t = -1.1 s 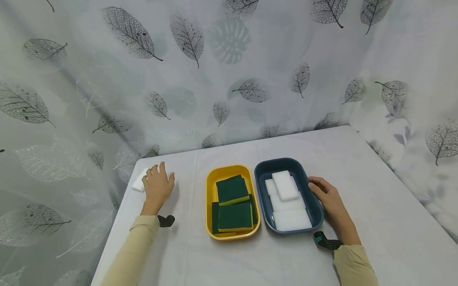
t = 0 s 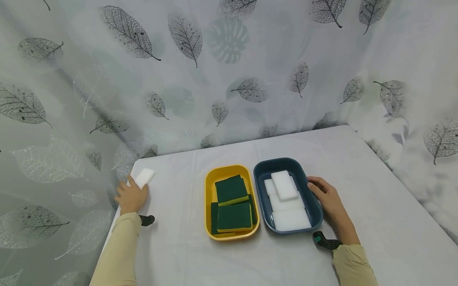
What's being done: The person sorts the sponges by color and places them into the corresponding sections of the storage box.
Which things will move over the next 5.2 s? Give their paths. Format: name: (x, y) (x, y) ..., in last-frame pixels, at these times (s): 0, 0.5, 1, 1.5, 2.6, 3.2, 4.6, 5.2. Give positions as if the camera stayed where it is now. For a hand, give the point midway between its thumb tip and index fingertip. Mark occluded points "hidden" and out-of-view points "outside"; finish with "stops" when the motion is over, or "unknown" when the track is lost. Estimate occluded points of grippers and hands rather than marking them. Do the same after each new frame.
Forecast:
white rectangular sponge: (144, 178) (144, 178) (144, 178) (152, 173) (182, 165) (195, 163) (255, 189) (278, 201)
left hand: (138, 181) (139, 185) (140, 186) (147, 178) (177, 167) (191, 164) (248, 191) (271, 200)

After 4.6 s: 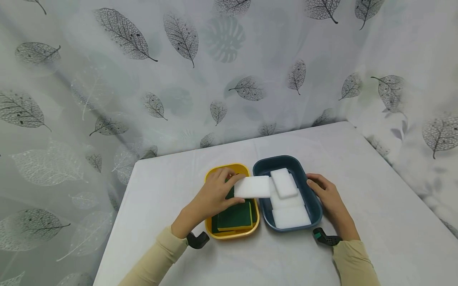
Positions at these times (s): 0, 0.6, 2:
white rectangular sponge: (253, 188) (276, 199) hidden
left hand: (246, 190) (270, 199) unknown

